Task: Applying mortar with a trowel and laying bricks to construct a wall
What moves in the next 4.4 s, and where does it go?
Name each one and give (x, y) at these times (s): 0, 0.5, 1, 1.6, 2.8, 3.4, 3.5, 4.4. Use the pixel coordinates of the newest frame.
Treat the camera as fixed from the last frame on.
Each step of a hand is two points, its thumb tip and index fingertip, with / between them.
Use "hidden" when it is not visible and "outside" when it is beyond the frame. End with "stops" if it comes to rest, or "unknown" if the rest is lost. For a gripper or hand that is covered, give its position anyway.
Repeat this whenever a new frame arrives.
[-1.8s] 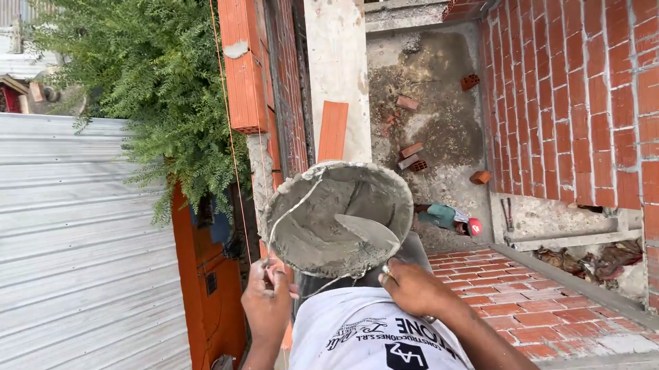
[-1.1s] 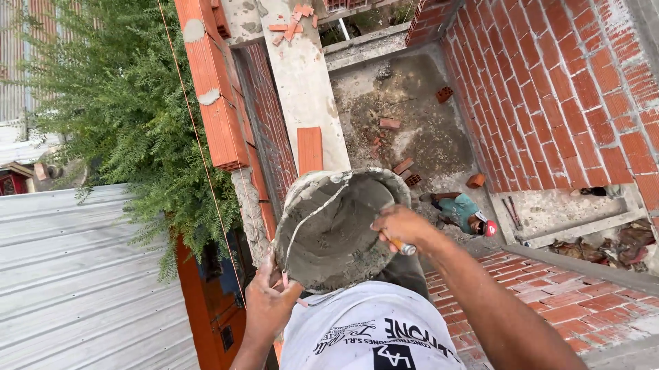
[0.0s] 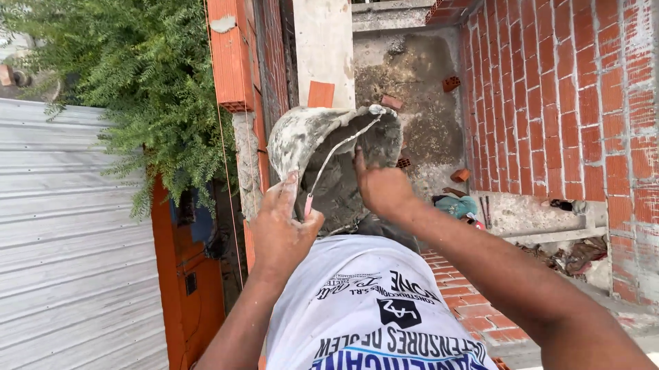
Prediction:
mortar bucket: (335, 166) (338, 170) (346, 176) (357, 181) (387, 185) (375, 169) (370, 163) (326, 26)
trowel with wooden handle: (355, 159) (355, 170) (387, 150) (368, 197) (387, 204) (375, 194) (369, 198) (355, 56)
left hand: (309, 212)/(294, 176) (305, 216)/(291, 187) (321, 223)/(312, 198) (315, 235)/(297, 197) (340, 231)/(333, 190) (340, 217)/(334, 180) (333, 207)/(328, 169) (295, 41)/(281, 29)
right hand: (370, 185)/(360, 155) (380, 201)/(379, 185) (391, 168)/(393, 173) (388, 212)/(398, 206) (412, 218)/(416, 209) (397, 207)/(406, 204) (390, 208)/(396, 210) (374, 76)/(381, 81)

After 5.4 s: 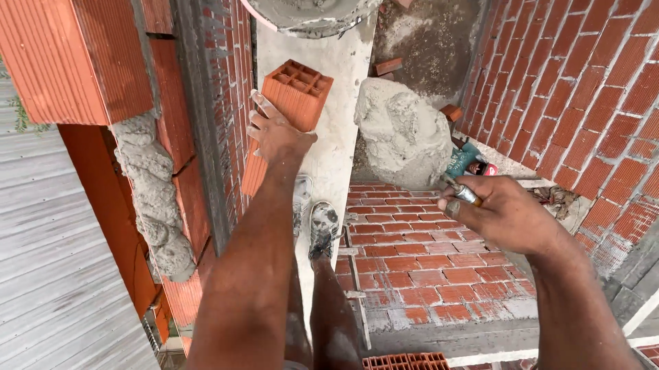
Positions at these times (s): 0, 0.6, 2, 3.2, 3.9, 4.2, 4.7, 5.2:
trowel with wooden handle: (412, 144) (299, 222) (376, 285) (289, 187) (340, 7) (132, 90) (61, 143) (166, 140)
hollow orange clay brick: (288, 113) (192, 299) hidden (75, 198) (87, 195) (77, 179) (89, 183) (100, 187)
left hand: (317, 137)/(252, 97) (253, 307)/(147, 233) unknown
right hand: (445, 208)/(439, 212) (360, 236)/(389, 238) (336, 327)/(330, 315) (266, 227)/(268, 219) (336, 15)/(343, 31) (115, 116)/(137, 144) (57, 115)/(94, 144) unknown

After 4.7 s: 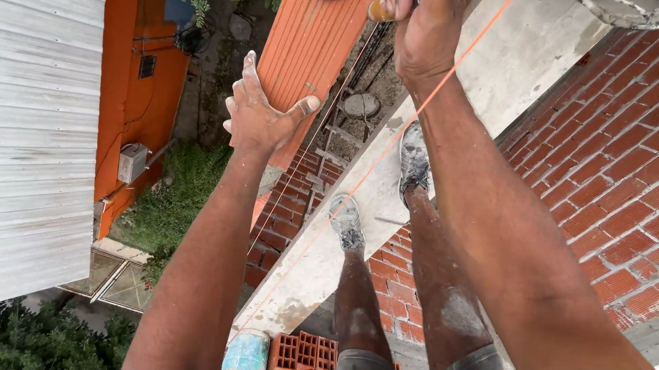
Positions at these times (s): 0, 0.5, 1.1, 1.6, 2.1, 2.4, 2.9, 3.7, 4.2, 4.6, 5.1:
trowel with wooden handle: (383, 10) (387, 62) (389, 89) (330, 110) (305, 208) (263, 195) (432, 156) (346, 50) (234, 202) (239, 182) outside
hollow orange clay brick: (304, 67) (303, 77) (303, 79) (294, 97) (290, 119) (287, 116) (306, 76) (283, 85) (252, 114) (252, 114) (303, 83)
left hand: (314, 103)/(248, 59) (319, 104)/(255, 61) (311, 122)/(279, 70) (288, 122)/(271, 79) (292, 124)/(280, 74) (273, 130)/(256, 82) (277, 143)/(250, 104) (254, 105)/(239, 71) unknown

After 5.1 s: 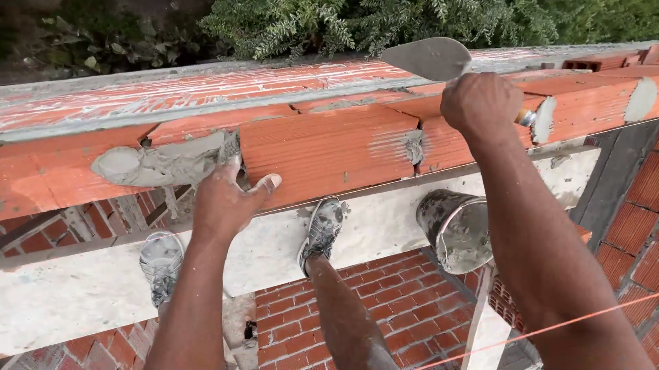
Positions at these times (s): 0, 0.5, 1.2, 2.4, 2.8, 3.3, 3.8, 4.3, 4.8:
trowel with wooden handle: (435, 61) (331, 86) (90, 171) (370, 12) (359, 83) (363, 85) (358, 86) (330, 90) (204, 107)
hollow orange clay brick: (329, 154) (346, 153) (346, 153) (331, 158) (333, 163) (334, 156) (339, 155) (339, 152) (331, 150)
left hand: (273, 183)/(236, 160) (236, 244)/(223, 231) (230, 238)/(220, 222) (263, 168)/(264, 149) (264, 166)/(266, 148) (266, 167)/(262, 147) (261, 167)/(262, 149) (258, 164)/(258, 148) (264, 165)/(244, 156)
right hand: (456, 86)/(465, 100) (361, 82)/(364, 90) (153, 179)/(166, 177) (385, 46)/(387, 49) (379, 74)/(386, 76) (386, 82)/(392, 81) (372, 91)/(370, 87) (354, 91)/(355, 86) (239, 100)/(241, 93)

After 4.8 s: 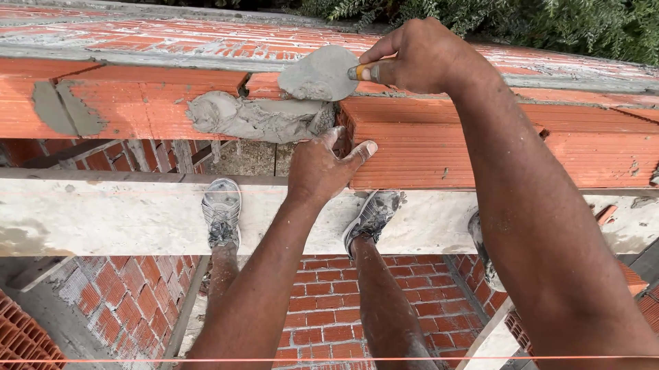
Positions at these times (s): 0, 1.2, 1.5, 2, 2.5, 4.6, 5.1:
trowel with wooden handle: (324, 74) (602, 221) (656, 259) (531, 243) (507, 168) (333, 211) (550, 234)
hollow orange clay brick: (422, 142) (446, 150) (444, 153) (439, 147) (436, 163) (445, 164) (445, 164)
left hand: (371, 148)/(341, 131) (375, 172)/(374, 101) (376, 174)/(384, 105) (373, 172)/(379, 105) (374, 176)/(384, 113) unknown
right hand: (363, 75)/(363, 67) (540, 242)/(504, 232) (579, 231)/(543, 206) (485, 224)/(463, 209) (486, 210)/(473, 226) (302, 233)/(288, 236) (507, 254)/(487, 261)

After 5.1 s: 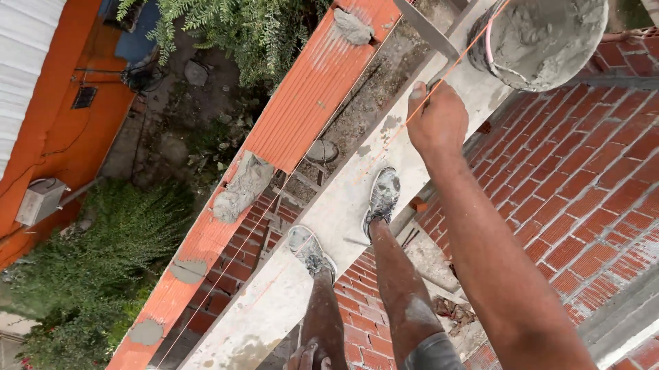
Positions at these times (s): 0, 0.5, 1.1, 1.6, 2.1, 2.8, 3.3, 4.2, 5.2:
mortar bucket: (541, 39) (541, 39) (541, 39) (541, 39) (541, 39) (441, 135) outside outside (269, 348)
trowel with wooden handle: (430, 36) (369, 63) (315, 121) (451, 197) (589, 92) (581, 158) (417, 305) outside (212, 229)
right hand: (421, 86)/(428, 104) (378, 91)/(378, 111) (328, 154)/(332, 167) (470, 239)/(469, 249) (574, 141)/(580, 148) (604, 196)/(605, 210) (472, 316)/(488, 286) outside (234, 220)/(240, 216)

